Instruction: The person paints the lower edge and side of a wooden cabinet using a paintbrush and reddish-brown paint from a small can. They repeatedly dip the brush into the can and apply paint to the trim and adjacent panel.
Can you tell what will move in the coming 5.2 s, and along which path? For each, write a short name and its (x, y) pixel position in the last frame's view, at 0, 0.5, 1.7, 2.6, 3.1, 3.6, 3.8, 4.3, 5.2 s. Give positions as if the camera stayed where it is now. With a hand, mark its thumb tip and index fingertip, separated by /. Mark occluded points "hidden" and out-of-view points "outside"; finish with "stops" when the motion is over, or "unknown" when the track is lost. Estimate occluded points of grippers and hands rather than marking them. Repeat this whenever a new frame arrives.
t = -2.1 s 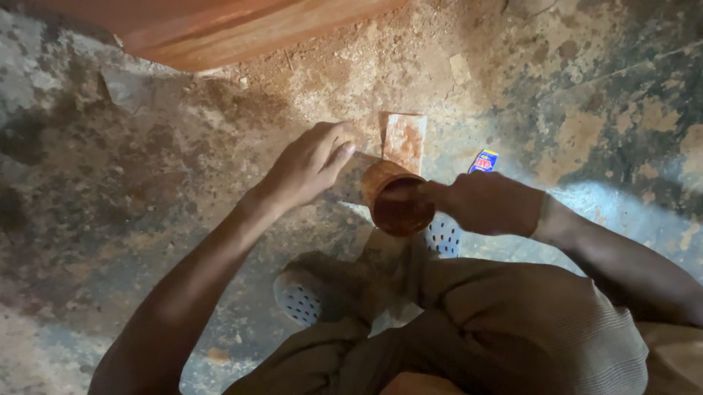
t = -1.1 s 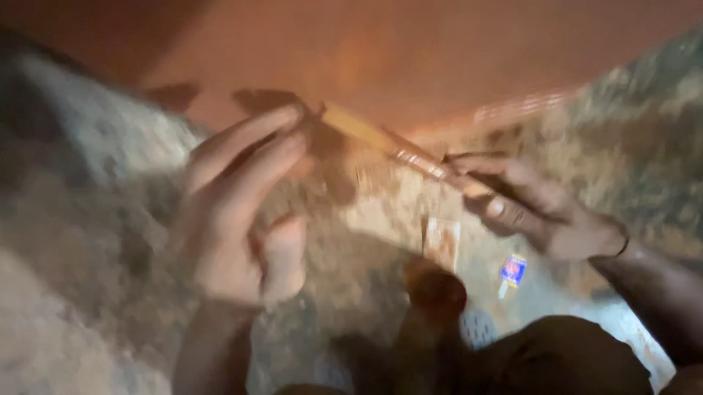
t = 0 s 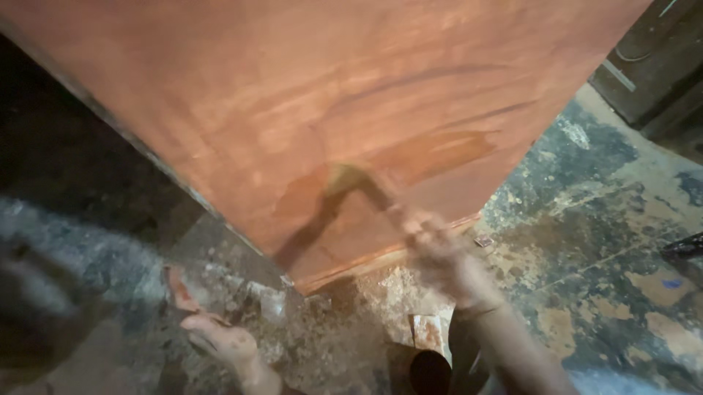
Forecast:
flat paintbrush: (377, 193) (465, 185) (299, 273) (326, 242) (369, 190) (380, 244) (390, 251) (489, 125) (513, 139)
left hand: (194, 316)/(193, 262) (237, 276)/(237, 245) (210, 304)/(221, 255) (237, 287)/(245, 246) (255, 278)/(250, 247) (272, 272)/(254, 242) (272, 271)/(247, 240) (257, 274)/(246, 255) (246, 269)/(235, 245)
right hand: (419, 243)/(408, 218) (463, 260)/(460, 227) (337, 323)/(312, 288) (364, 319)/(344, 264) (438, 267)/(427, 223) (397, 295)/(392, 267) (417, 305)/(409, 272) (499, 217)/(507, 174) (533, 213)/(535, 187)

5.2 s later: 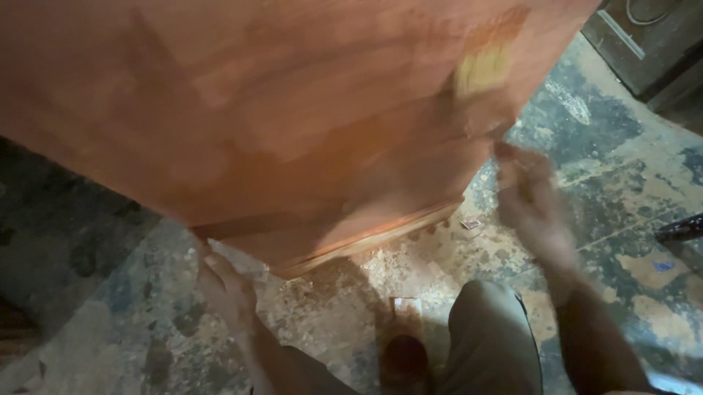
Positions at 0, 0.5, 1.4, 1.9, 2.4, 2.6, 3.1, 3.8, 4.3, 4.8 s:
flat paintbrush: (487, 108) (505, 142) (498, 176) (399, 198) (331, 238) (307, 247) (462, 165) (516, 122) (489, 118) (344, 198)
left hand: (208, 250)/(198, 225) (204, 267)/(180, 231) (218, 246)/(187, 227) (204, 257)/(194, 228) (208, 264)/(193, 230) (209, 261)/(190, 230) (219, 251)/(193, 232) (213, 259)/(199, 233) (218, 254)/(195, 233) (224, 250)/(210, 231)
right hand: (505, 186)/(508, 159) (531, 197)/(530, 170) (494, 214)/(494, 211) (419, 237)/(414, 220) (354, 297)/(352, 278) (351, 297)/(340, 266) (458, 220)/(450, 202) (500, 178)/(505, 170) (497, 184)/(499, 167) (376, 257)/(365, 247)

